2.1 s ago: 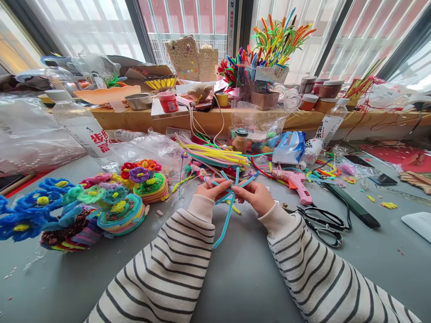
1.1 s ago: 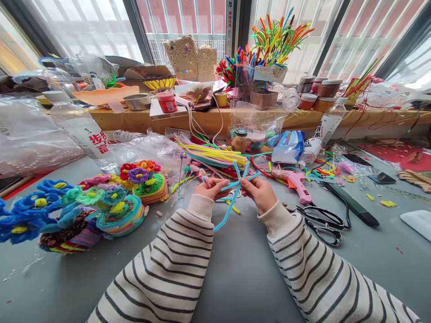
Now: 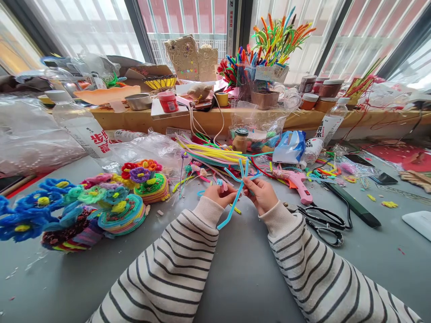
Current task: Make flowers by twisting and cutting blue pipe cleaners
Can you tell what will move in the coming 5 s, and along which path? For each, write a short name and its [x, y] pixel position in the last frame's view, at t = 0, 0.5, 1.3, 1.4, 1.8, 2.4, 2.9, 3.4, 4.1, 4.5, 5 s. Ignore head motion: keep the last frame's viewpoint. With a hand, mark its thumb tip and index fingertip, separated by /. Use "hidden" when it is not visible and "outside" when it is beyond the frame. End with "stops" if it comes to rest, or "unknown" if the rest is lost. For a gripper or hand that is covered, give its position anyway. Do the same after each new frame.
light blue pipe cleaner star bundle: [242, 182] [242, 183] [239, 187] [234, 195] [234, 198] [231, 201] [235, 192] [237, 190] [234, 190] [236, 191] [231, 186]
left hand: [242, 195]/[240, 197] [236, 185]/[232, 194] [227, 178]/[225, 179] [226, 178]/[224, 175] [227, 184]/[225, 176] [232, 185]/[230, 181] [232, 194]/[226, 185] [236, 190]/[227, 182] [235, 188]/[226, 181] [238, 190]/[230, 182] [231, 183]/[220, 174]
right hand: [243, 179]/[244, 182] [244, 179]/[246, 181] [239, 183]/[241, 187] [234, 191]/[237, 193] [234, 195]/[237, 198] [230, 201]/[233, 202] [235, 191]/[237, 196] [239, 187]/[238, 190] [238, 189]/[240, 192] [241, 184]/[240, 187] [238, 187]/[239, 189]

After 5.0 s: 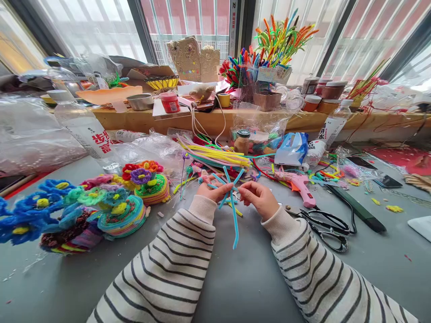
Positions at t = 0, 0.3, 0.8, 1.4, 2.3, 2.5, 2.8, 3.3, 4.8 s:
left hand: [233, 185]/[222, 176] [231, 182]/[217, 176] [226, 180]/[217, 177] [232, 187]/[224, 182] [236, 190]/[225, 182] [235, 190]/[225, 183] [235, 190]/[222, 182] [231, 188]/[218, 182] [236, 190]/[221, 180]
right hand: [240, 189]/[240, 192] [233, 196]/[235, 200] [236, 204]/[236, 186] [240, 201]/[239, 198] [244, 189]/[245, 185] [245, 188]/[246, 183] [245, 191]/[244, 185] [245, 192]/[241, 185] [245, 193]/[242, 188]

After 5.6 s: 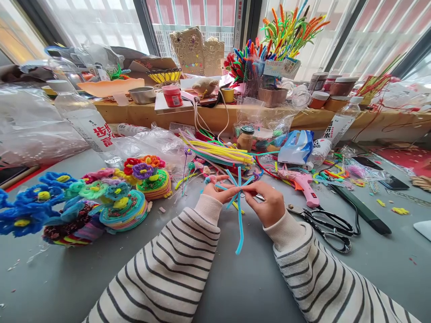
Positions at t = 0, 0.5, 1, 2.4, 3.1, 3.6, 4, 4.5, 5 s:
left hand: [241, 188]/[227, 179] [240, 188]/[226, 180] [242, 189]/[225, 182] [239, 190]/[219, 186] stops

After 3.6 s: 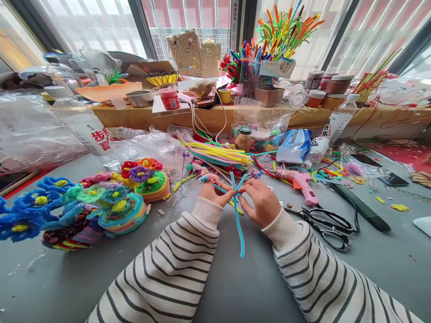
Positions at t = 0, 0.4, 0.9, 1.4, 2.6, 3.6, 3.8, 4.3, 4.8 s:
right hand: [242, 197]/[239, 194] [241, 196]/[239, 195] [239, 191]/[240, 198] [243, 186]/[243, 193] [241, 188]/[235, 190] [242, 188]/[241, 193] [244, 185]/[242, 191] [242, 189]/[237, 192] [241, 189]/[237, 194]

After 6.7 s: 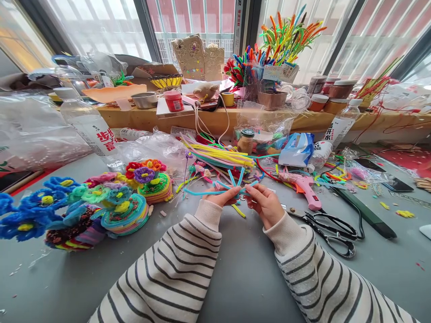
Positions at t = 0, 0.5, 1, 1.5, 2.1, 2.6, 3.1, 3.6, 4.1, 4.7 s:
left hand: [242, 189]/[238, 190] [244, 191]/[239, 196] [243, 190]/[237, 195] [232, 182]/[228, 185] [234, 185]/[228, 188] [236, 185]/[229, 187] [235, 183]/[229, 187] [244, 191]/[242, 193] [249, 198]/[247, 199] [233, 185]/[234, 186]
right hand: [247, 187]/[247, 191] [247, 187]/[247, 192] [247, 187]/[248, 191] [237, 196]/[233, 193] [236, 194]/[235, 199] [237, 194]/[234, 197] [246, 187]/[244, 187] [249, 188]/[250, 193] [250, 188]/[255, 195] [246, 193]/[246, 184]

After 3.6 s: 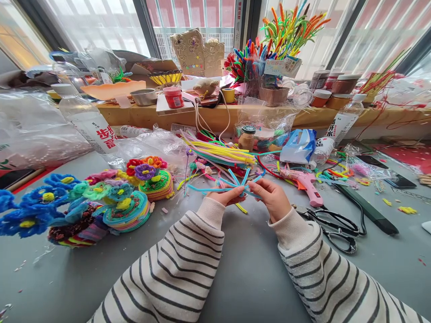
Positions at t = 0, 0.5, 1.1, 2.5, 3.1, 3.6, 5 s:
left hand: [246, 188]/[243, 190] [251, 195]/[248, 196] [234, 182]/[236, 183] [241, 183]/[240, 189] [238, 183]/[238, 186] [243, 188]/[241, 190] [238, 187]/[239, 188]
right hand: [250, 185]/[251, 190] [252, 185]/[257, 192] [247, 189]/[247, 181] [249, 194]/[242, 191] [250, 188]/[247, 187] [248, 186]/[250, 194] [252, 191]/[246, 186]

